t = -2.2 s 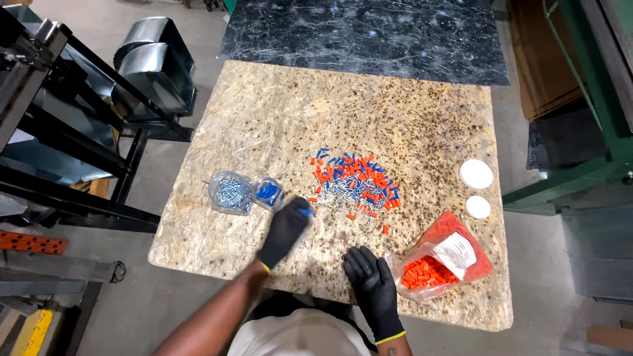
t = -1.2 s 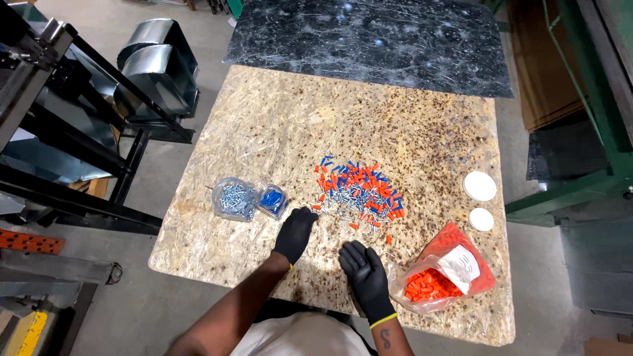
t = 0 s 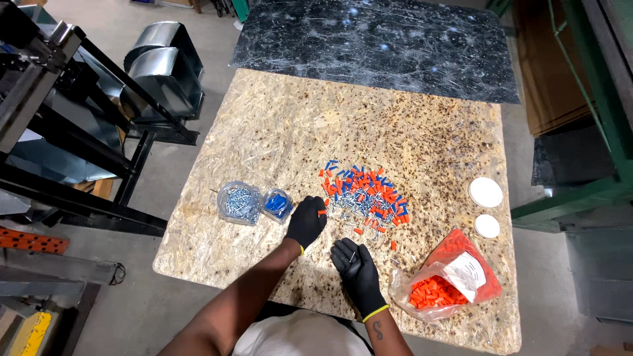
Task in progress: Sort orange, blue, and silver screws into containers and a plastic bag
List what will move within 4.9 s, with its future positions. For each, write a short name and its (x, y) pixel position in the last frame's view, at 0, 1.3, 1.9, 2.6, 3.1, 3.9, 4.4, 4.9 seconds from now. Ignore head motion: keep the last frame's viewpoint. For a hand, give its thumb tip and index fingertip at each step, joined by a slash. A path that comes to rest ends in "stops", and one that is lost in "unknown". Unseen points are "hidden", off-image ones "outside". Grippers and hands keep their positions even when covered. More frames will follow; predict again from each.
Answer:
left hand: (322, 213)/(321, 212) (323, 233)/(327, 223) (295, 223)/(299, 211) (318, 227)/(329, 220) (332, 224)/(333, 220) (345, 233)/(353, 216) (346, 231)/(348, 216) (340, 227)/(346, 217)
right hand: (360, 246)/(345, 240) (371, 246)/(354, 238) (272, 170)/(253, 179) (344, 224)/(326, 223) (356, 235)/(339, 230) (362, 250)/(355, 241) stops

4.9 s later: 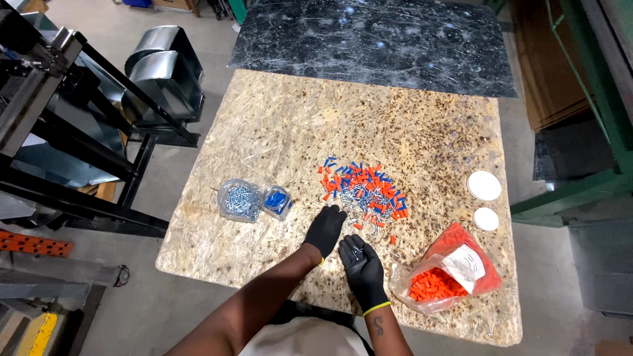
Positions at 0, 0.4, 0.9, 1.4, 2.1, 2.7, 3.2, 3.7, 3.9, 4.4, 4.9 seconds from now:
left hand: (341, 224)/(346, 214) (334, 217)/(339, 212) (358, 246)/(360, 238) (320, 232)/(334, 223) (350, 220)/(358, 207) (343, 228)/(356, 217) (341, 229)/(352, 216) (342, 232)/(343, 227) (356, 249)/(359, 245) (344, 233)/(354, 221) (343, 235)/(343, 232)

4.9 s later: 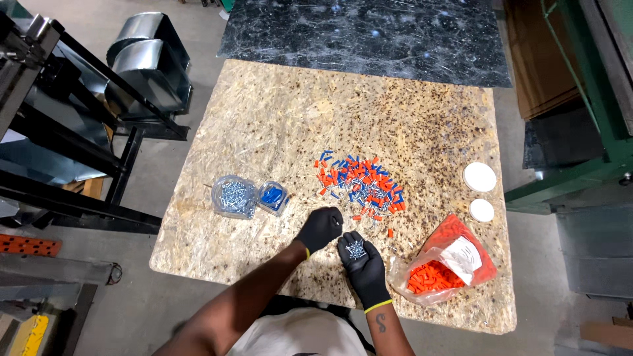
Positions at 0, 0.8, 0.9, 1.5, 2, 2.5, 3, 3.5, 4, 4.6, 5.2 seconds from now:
clear container of silver screws: (234, 196) (234, 196) (234, 196) (234, 196) (234, 196) (234, 197) (230, 225) (226, 212) stops
handful of silver screws: (355, 250) (301, 223) (285, 210) (239, 185) hidden hidden hidden hidden hidden hidden hidden
left hand: (338, 229)/(338, 225) (262, 224)/(268, 223) (243, 214)/(247, 212) (206, 177)/(221, 165) (177, 184)/(190, 172) (220, 195)/(216, 186) (222, 233)/(215, 222) (218, 215)/(208, 207) (310, 222)/(311, 211) (327, 194)/(331, 187) (338, 195)/(337, 185)
right hand: (363, 242)/(355, 232) (309, 211)/(297, 205) (291, 197)/(279, 194) (251, 163)/(236, 165) (266, 166)/(247, 167) (256, 188)/(254, 183) (249, 225)/(249, 215) (247, 209)/(249, 195) (331, 232)/(328, 226) (355, 221)/(354, 217) (354, 214)/(349, 208)

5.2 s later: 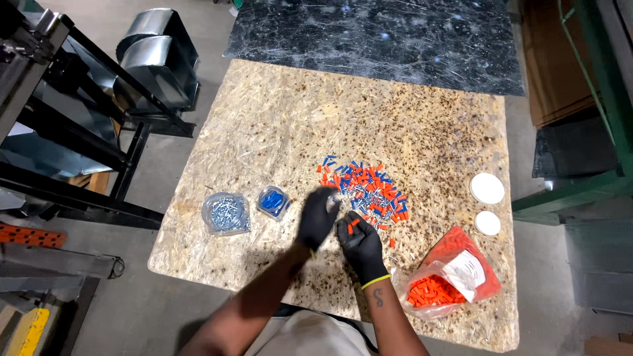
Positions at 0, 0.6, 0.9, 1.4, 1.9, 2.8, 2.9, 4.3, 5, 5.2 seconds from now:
handful of orange pieces: (352, 226) (353, 233) (353, 230) (350, 230) (349, 225) (345, 257) (348, 258) (383, 272) hidden hidden
left hand: (341, 201)/(340, 191) (329, 189)/(329, 180) (327, 190)/(325, 180) (322, 189)/(325, 184) (354, 216)/(357, 209) (326, 240)/(329, 236) (347, 256)/(354, 250) (344, 211)/(352, 200) (366, 220)/(369, 217) (367, 219)/(369, 216)
right hand: (357, 220)/(353, 213) (359, 225)/(351, 219) (357, 223)/(348, 217) (355, 222)/(346, 216) (358, 213)/(347, 207) (331, 259)/(333, 244) (347, 256)/(342, 247) (391, 271)/(389, 265) (381, 231)/(382, 225) (379, 230)/(383, 229)

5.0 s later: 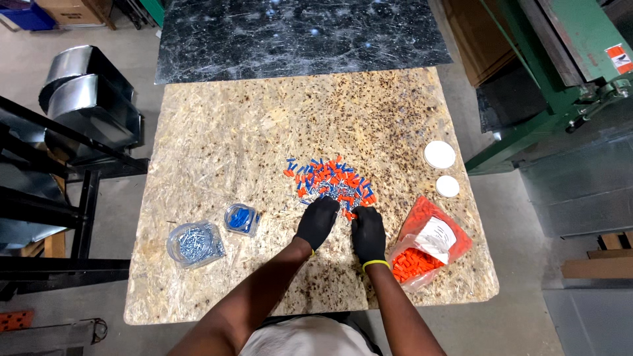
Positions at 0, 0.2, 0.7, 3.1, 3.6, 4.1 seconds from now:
left hand: (337, 212)/(340, 208) (338, 211)/(339, 208) (341, 211)/(341, 207) (349, 203)/(357, 194) (356, 225)/(359, 222) (364, 229)/(373, 223)
right hand: (353, 219)/(353, 213) (351, 218)/(355, 216) (361, 213)/(363, 206) (449, 279)/(414, 260) (400, 290)/(390, 271) (436, 280)/(418, 266)

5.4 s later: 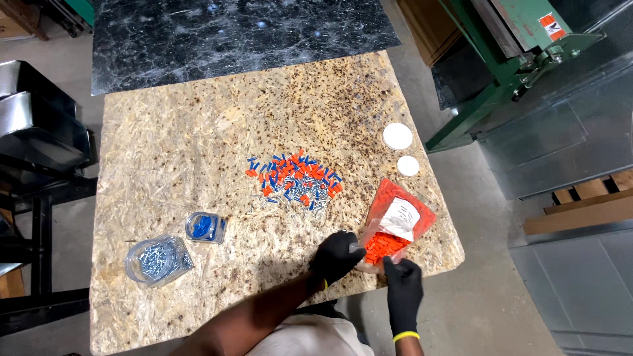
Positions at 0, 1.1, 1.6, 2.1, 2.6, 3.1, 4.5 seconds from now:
plastic bag of orange pieces: (394, 225) (381, 238) (378, 237) (390, 233) stops
left hand: (365, 250)/(352, 248) (348, 243)/(337, 249) (324, 236)/(316, 242) (293, 184)/(294, 175) (297, 186)/(299, 173) (308, 184)/(310, 171) (294, 176)/(296, 172)
right hand: (389, 259)/(399, 262) (392, 272)/(394, 274) (356, 250)/(367, 238) (319, 174)/(314, 160) (315, 185)/(310, 172) (314, 188)/(309, 177) (325, 181)/(316, 178)

